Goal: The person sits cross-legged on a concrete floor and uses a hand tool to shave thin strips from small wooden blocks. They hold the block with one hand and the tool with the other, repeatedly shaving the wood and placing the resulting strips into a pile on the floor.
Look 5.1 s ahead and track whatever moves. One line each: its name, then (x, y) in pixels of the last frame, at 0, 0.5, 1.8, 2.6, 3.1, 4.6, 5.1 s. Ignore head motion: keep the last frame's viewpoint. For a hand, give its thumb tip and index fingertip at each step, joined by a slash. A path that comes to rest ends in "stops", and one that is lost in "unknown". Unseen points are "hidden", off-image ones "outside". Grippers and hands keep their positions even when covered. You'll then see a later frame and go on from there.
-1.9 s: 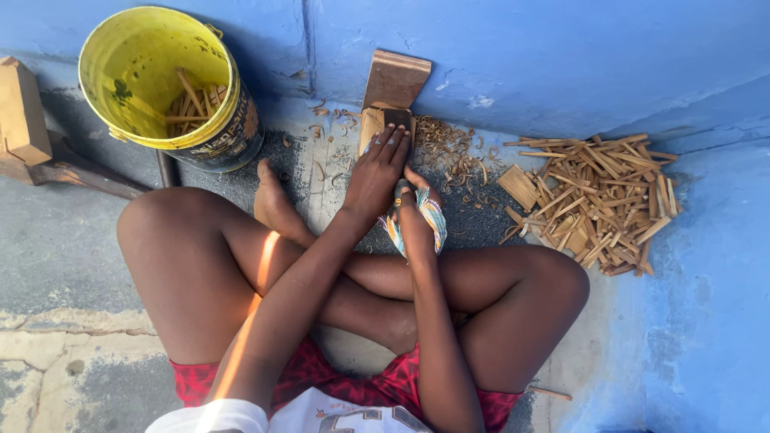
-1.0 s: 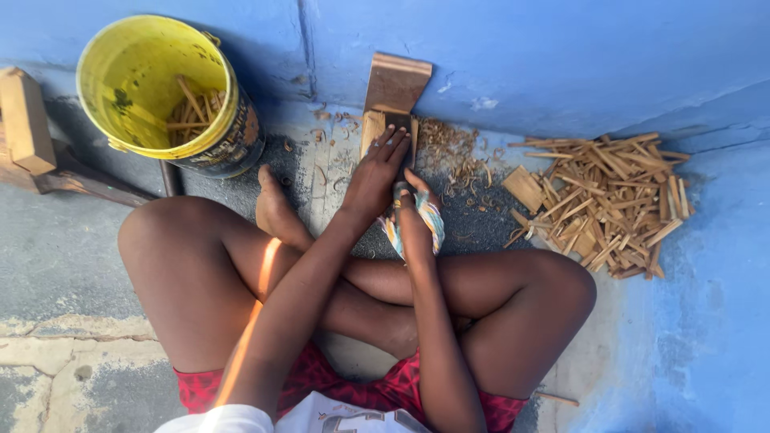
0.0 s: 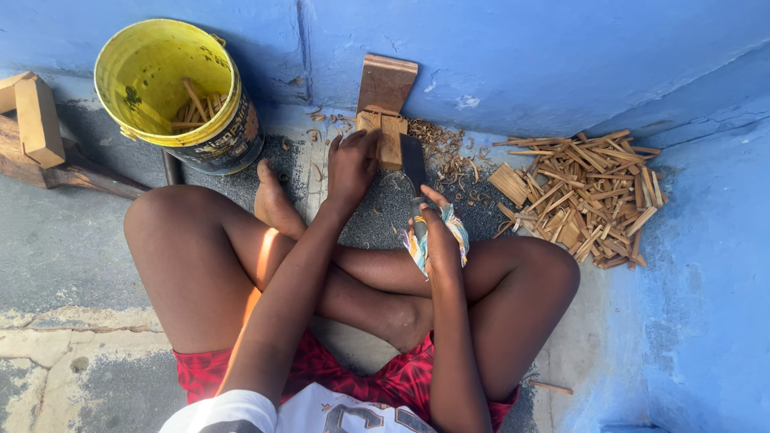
flat chisel with colorful cloth-wrapped handle: (419, 196) (397, 201) (390, 182) (423, 187) (413, 199) (389, 172) (422, 187)
left hand: (374, 156)/(379, 130) (377, 153)/(359, 116) (384, 186)/(393, 143) (377, 161)/(371, 125) (376, 157)/(375, 139) (373, 158)/(359, 120) (369, 150)/(361, 121)
right hand: (423, 205)/(423, 186) (402, 216)/(399, 192) (389, 194)/(387, 181) (424, 193)/(425, 176) (417, 209)/(416, 189) (391, 181)/(391, 164) (420, 191)/(426, 171)

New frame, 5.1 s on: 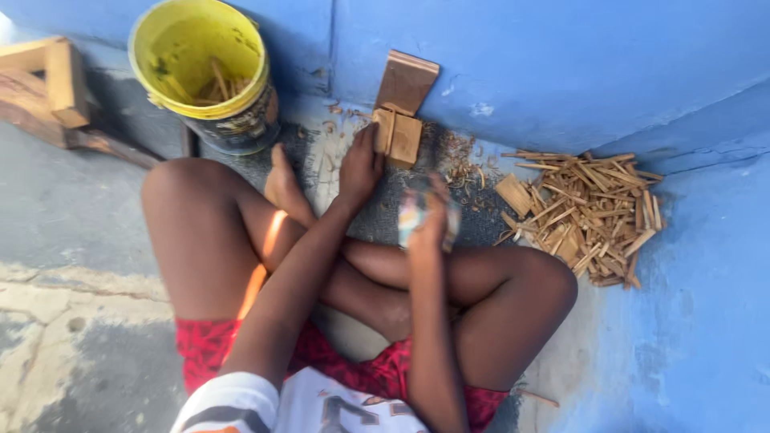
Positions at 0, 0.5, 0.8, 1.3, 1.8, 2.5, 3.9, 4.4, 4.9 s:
flat chisel with colorful cloth-wrapped handle: (428, 186) (479, 208) (454, 207) (445, 203) (443, 202) (412, 186) (419, 188) (472, 188) (441, 192)
thin wooden stick: (390, 132) (389, 134) (389, 120) (309, 45) hidden hidden hidden hidden hidden
thin wooden stick: hidden hidden hidden hidden hidden (555, 154) (463, 146) (397, 123) (398, 127)
left hand: (380, 147)/(374, 117) (387, 153)/(375, 138) (370, 140)/(370, 133) (288, 67)/(287, 55) (310, 96)/(294, 78) (539, 158)/(552, 140) (464, 118)/(468, 120) (401, 106)/(395, 104) (390, 144)/(385, 122)
right hand: (426, 190)/(433, 171) (485, 220)/(483, 200) (458, 210)/(455, 193) (449, 206)/(447, 190) (436, 206)/(445, 191) (376, 215)/(385, 193) (407, 196)/(417, 179) (464, 200)/(476, 181) (437, 204)/(441, 184)

